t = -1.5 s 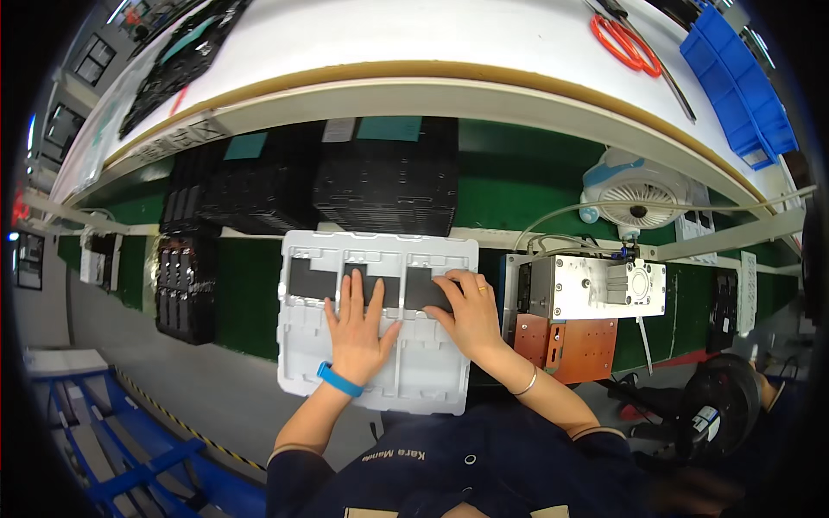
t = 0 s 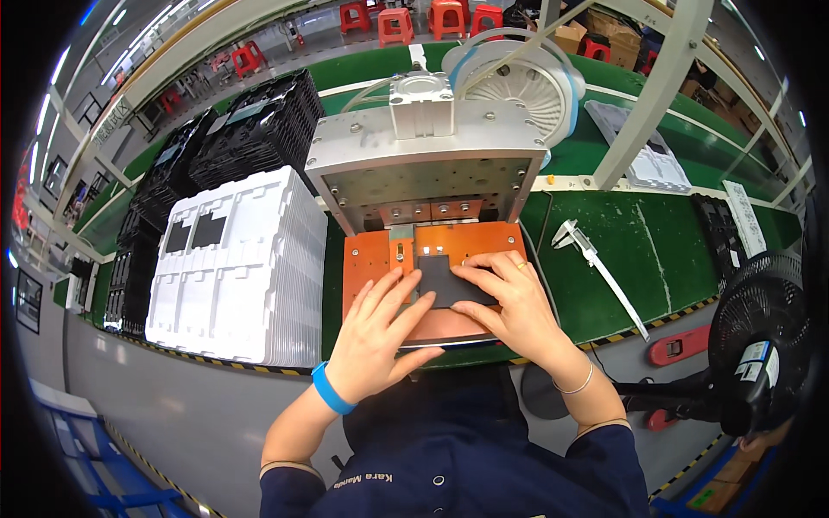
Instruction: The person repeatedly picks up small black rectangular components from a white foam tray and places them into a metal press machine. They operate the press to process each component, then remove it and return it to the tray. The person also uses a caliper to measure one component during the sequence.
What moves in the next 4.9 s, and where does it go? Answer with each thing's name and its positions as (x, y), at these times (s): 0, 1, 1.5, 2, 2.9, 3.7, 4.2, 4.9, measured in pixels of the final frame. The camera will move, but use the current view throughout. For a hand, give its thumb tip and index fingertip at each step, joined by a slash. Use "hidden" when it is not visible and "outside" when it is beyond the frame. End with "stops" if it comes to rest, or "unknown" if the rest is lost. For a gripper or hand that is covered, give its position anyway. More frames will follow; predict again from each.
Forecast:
left hand: (435, 353)/(431, 295) (453, 380)/(452, 319) (456, 378)/(452, 324) (452, 372)/(451, 321) (456, 375)/(440, 299) (455, 375)/(443, 301) stops
right hand: (458, 309)/(459, 272) (464, 285)/(444, 265) (461, 289)/(454, 269) (460, 292)/(440, 269) (469, 307)/(467, 274) stops

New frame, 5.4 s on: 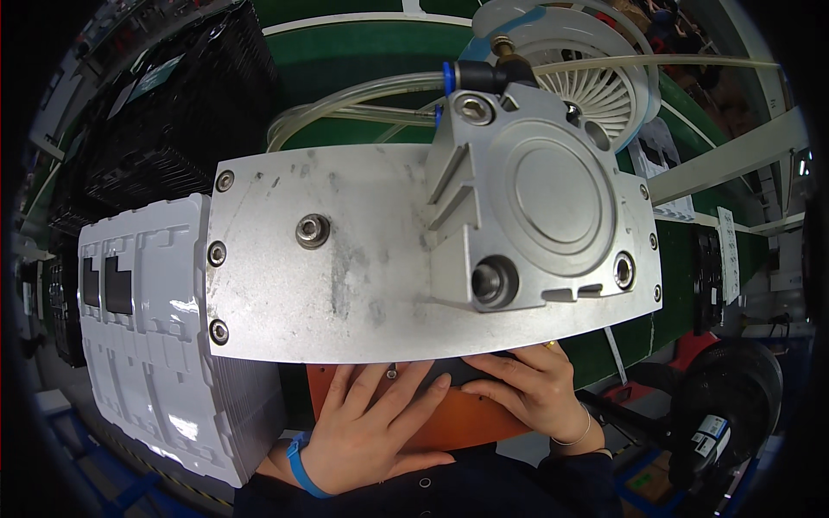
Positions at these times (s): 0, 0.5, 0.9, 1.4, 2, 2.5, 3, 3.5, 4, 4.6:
black L-shaped flat component: (455, 369) (457, 371) (460, 377) (455, 370) (451, 355) (451, 445) (371, 419) (387, 393) (391, 400) (390, 401)
silver digital caliper: (613, 347) (613, 347) (613, 347) (613, 347) (613, 347) (613, 347) (599, 303) (629, 315) (534, 423) (532, 424)
left hand: (448, 461)/(439, 387) (448, 463)/(440, 388) (447, 463)/(440, 391) (449, 458)/(439, 387) (446, 454)/(439, 383) (384, 446)/(386, 390) (406, 447)/(409, 409) (420, 414)/(422, 397) (417, 426)/(424, 407) (418, 425)/(422, 406)
right hand: (466, 389)/(471, 355) (467, 389)/(469, 356) (468, 391)/(472, 357) (466, 387)/(471, 354) (468, 388)/(479, 364) (493, 439)/(502, 442) (597, 323)/(610, 301) (619, 343)/(646, 306) (516, 407)/(551, 370) (514, 404)/(548, 372)

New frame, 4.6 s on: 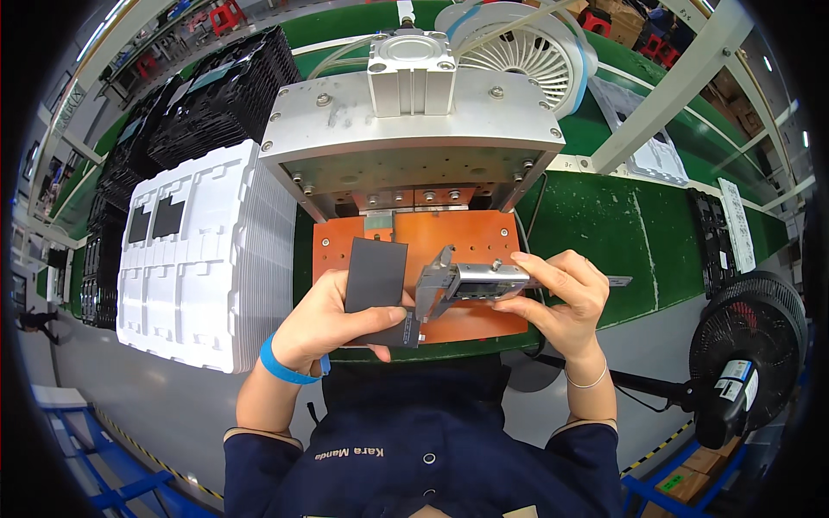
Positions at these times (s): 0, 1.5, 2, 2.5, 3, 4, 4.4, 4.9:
black L-shaped flat component: (377, 290) (375, 288) (376, 288) (377, 290) (382, 289) (228, 206) (227, 206) (239, 204)
silver digital caliper: (492, 281) hidden (485, 295) (489, 281) (492, 278) (602, 245) (601, 244) (595, 241)
left hand: (400, 313)/(407, 304) (400, 309)/(407, 302) (399, 310)/(409, 302) (399, 313)/(407, 306) (404, 311)/(411, 305) (204, 259)/(216, 212) (203, 230)/(208, 209) (248, 187)/(230, 183)

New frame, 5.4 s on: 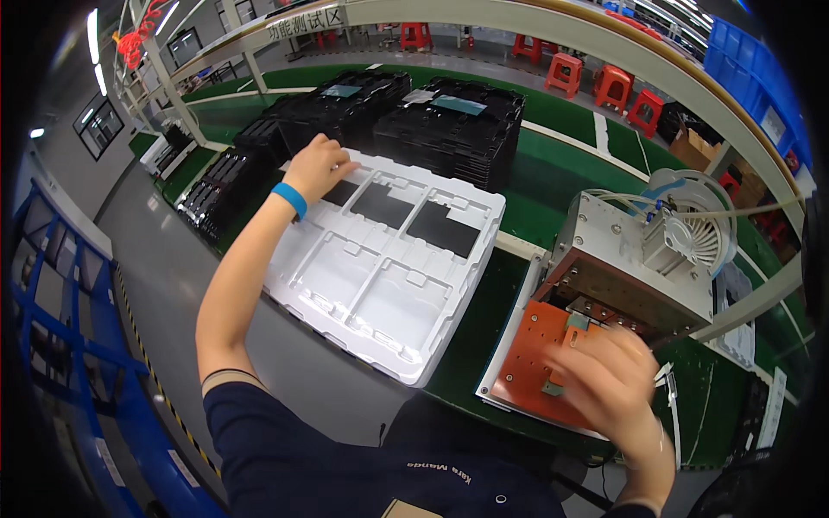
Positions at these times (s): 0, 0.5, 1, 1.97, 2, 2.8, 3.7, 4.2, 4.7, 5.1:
black L-shaped flat component: (382, 206) (390, 200) (506, 256) (581, 387) (581, 387) (590, 378) (588, 375) (589, 381) (586, 384) (590, 371)
black L-shaped flat component: (338, 192) (356, 195) (395, 230) (390, 242) stops
left hand: (354, 166)/(345, 166) (378, 166)/(368, 167) (419, 189)/(400, 204) (512, 440)/(559, 397) (511, 441)/(559, 397) (524, 441)/(565, 387) (527, 432)/(569, 383) (525, 432)/(567, 386) (524, 430)/(567, 386) (531, 426)/(571, 381)
right hand: (562, 367)/(562, 356) (391, 220)/(420, 194) (512, 281)/(531, 248) (586, 387)/(589, 360) (587, 386)/(589, 359) (581, 414)/(594, 387) (585, 399)/(600, 375) (584, 403)/(601, 378) (584, 399)/(601, 380) (587, 399)/(603, 387)

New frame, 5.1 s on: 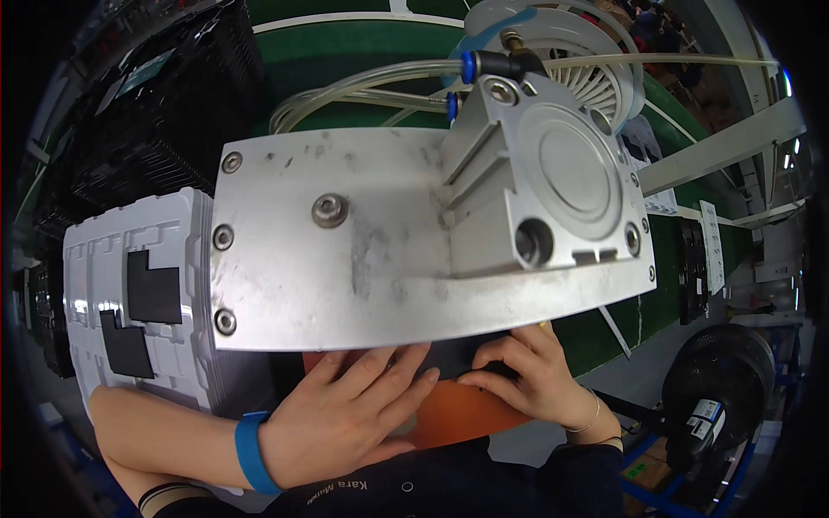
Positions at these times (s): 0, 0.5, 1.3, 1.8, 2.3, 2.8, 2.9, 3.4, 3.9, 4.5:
black L-shaped flat component: (451, 357) (454, 416) (118, 246) (113, 283) (105, 290) stops
black L-shaped flat component: (126, 348) (126, 348) (145, 338) (373, 443) (456, 379) (440, 380) (441, 379) (452, 374) (447, 343) (450, 366)
left hand: (406, 449)/(428, 380) (417, 449)/(411, 403) (97, 259)/(102, 238) (127, 326)/(108, 280) (401, 461)/(431, 401) (398, 465)/(429, 404) (399, 464)/(429, 403) (407, 473)/(426, 400) (415, 458)/(427, 372) (409, 462)/(426, 381)
right hand: (465, 382)/(481, 365) (474, 416)/(515, 389) (174, 358)/(142, 329) (437, 437)/(425, 435) (468, 373)/(460, 348) (456, 366)/(437, 334) (456, 366)/(435, 336) (467, 407)/(470, 374) (464, 379)/(464, 348) (463, 383)/(466, 350)

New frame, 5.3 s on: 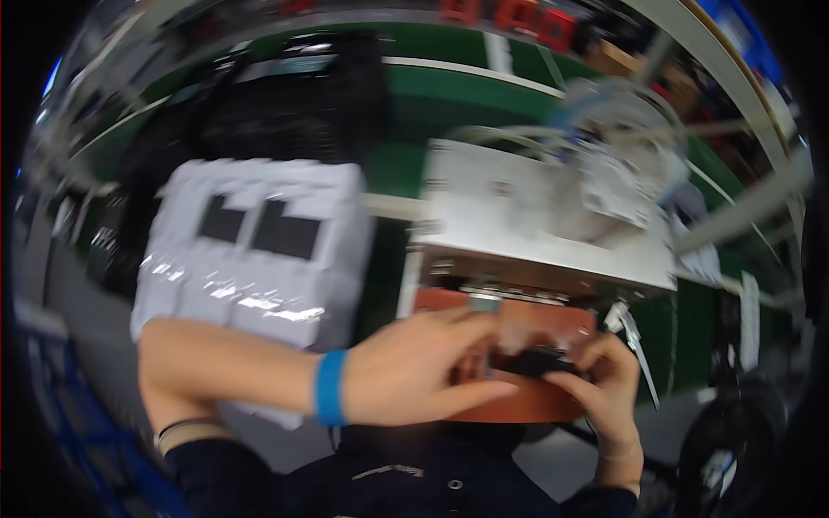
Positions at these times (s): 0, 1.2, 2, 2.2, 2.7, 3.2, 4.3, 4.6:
black L-shaped flat component: (285, 232) (285, 232) (59, 250) hidden hidden hidden hidden hidden
black L-shaped flat component: (222, 220) (222, 220) (48, 256) hidden hidden hidden hidden hidden
black L-shaped flat component: (536, 364) (198, 203) (46, 254) hidden hidden hidden hidden hidden
white plastic compartment tray: (244, 272) (257, 256) (95, 264) (33, 219) outside outside hidden hidden
black L-shaped flat component: hidden hidden (293, 232) (293, 232) (293, 232) (293, 232) (519, 371) (528, 360)
left hand: (494, 397)/(500, 350) (171, 217)/(171, 235) (40, 297)/(50, 277) unknown
right hand: (544, 380)/(573, 367) (325, 371)/(342, 278) (339, 334)/(354, 260) (335, 340)/(344, 267) (345, 335)/(351, 264) (327, 285)/(309, 252) (527, 386)/(544, 364) (537, 367)/(544, 343)

